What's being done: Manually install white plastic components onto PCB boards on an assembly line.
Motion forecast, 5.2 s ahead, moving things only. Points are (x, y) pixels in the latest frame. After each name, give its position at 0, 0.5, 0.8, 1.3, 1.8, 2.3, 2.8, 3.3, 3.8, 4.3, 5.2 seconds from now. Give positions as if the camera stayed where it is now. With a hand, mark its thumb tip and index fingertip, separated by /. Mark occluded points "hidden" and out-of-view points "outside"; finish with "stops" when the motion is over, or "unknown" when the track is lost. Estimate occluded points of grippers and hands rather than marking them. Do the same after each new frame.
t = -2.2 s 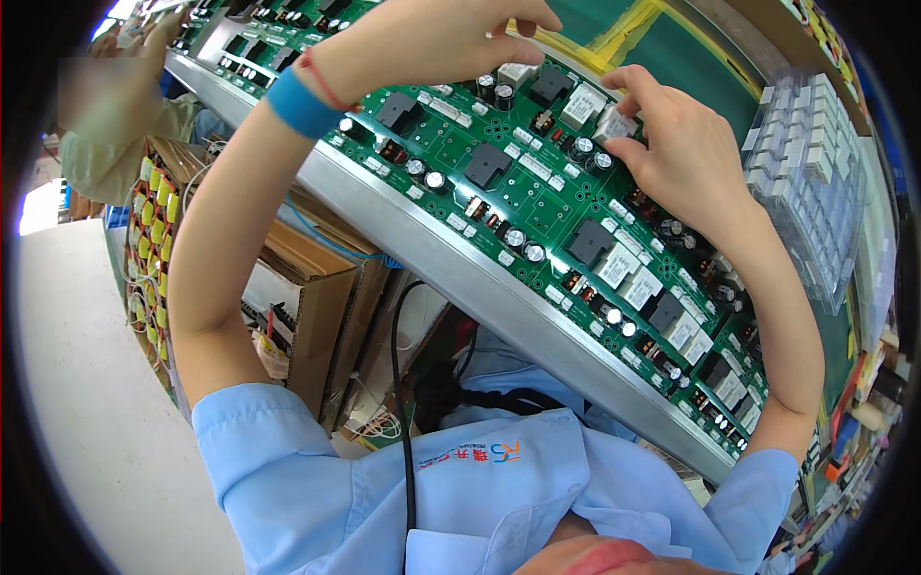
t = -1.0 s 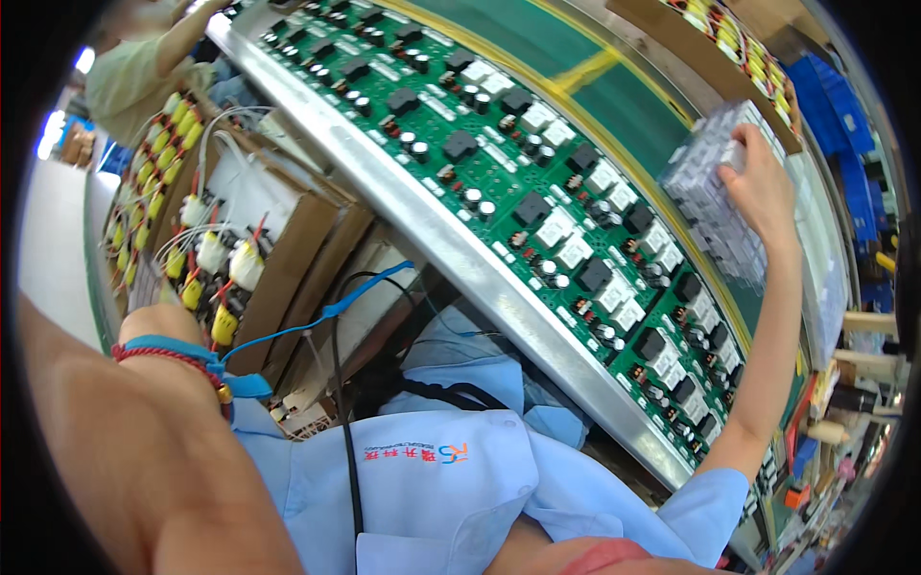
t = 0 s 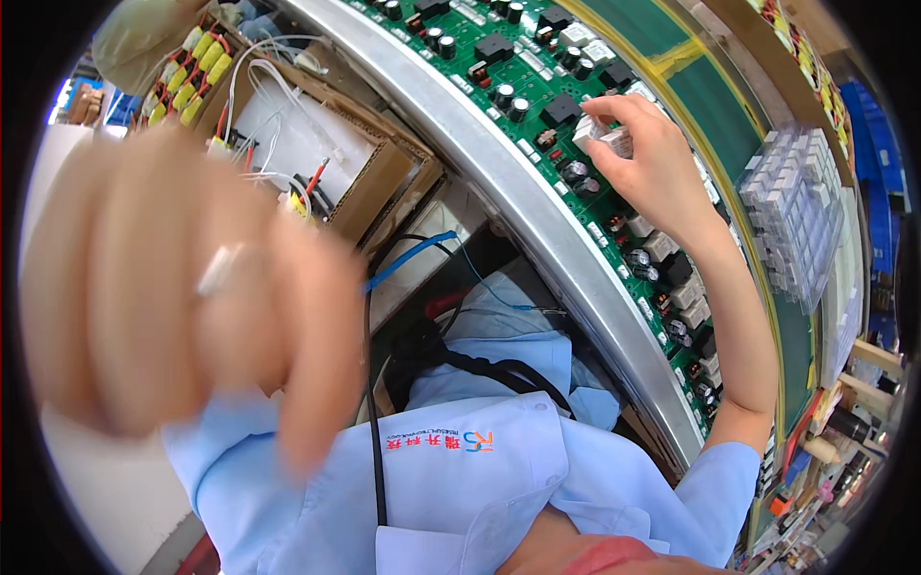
white plastic relay: (619, 141) (614, 134) (654, 132) (642, 143) (607, 160) stops
white plastic relay: hidden hidden hidden hidden hidden hidden hidden (811, 142) (540, 69) (512, 63) (511, 70)
white plastic relay: hidden hidden hidden hidden hidden hidden hidden (816, 162) (560, 78) (531, 58) (531, 59)
left hand: (41, 319)/(145, 370) (358, 33)/(313, 179) (358, 37)/(316, 173) (377, 52)/(356, 192) (363, 50)/(364, 202) (377, 98)/(371, 222) (429, 132)/(427, 210) (460, 119)/(441, 197) (404, 168)/(387, 191) (412, 165)/(391, 192) (412, 164)/(389, 194)
right hand: (591, 144)/(591, 113) (584, 146)/(594, 117) (631, 149)/(626, 131) (627, 147)/(626, 139) (611, 173)/(610, 143) (649, 156)/(650, 132) (808, 192)/(814, 159) (828, 167)/(816, 135) (542, 84)/(536, 53) (512, 66)/(520, 44) (511, 74)/(515, 53)

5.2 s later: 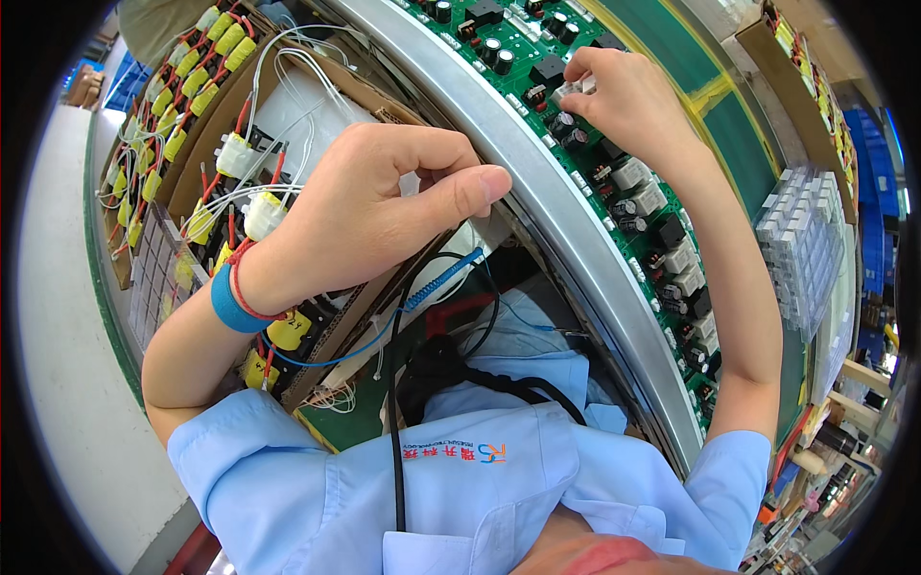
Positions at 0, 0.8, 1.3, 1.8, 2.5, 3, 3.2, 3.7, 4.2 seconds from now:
white plastic relay: (587, 85) (625, 99) (604, 109) (593, 112) stops
left hand: (491, 187)/(457, 212) (491, 187)/(457, 211) (491, 187)/(452, 212) (490, 188)/(451, 212) (488, 184)/(453, 210) (572, 545)/(616, 480) unknown
right hand: (566, 97)/(571, 76) (610, 108)/(612, 78) (603, 115)/(608, 87) (587, 117)/(599, 90) (585, 119)/(598, 110) (672, 128)/(668, 115) (730, 201)/(732, 168) (821, 332)/(830, 314) (833, 292)/(843, 280)

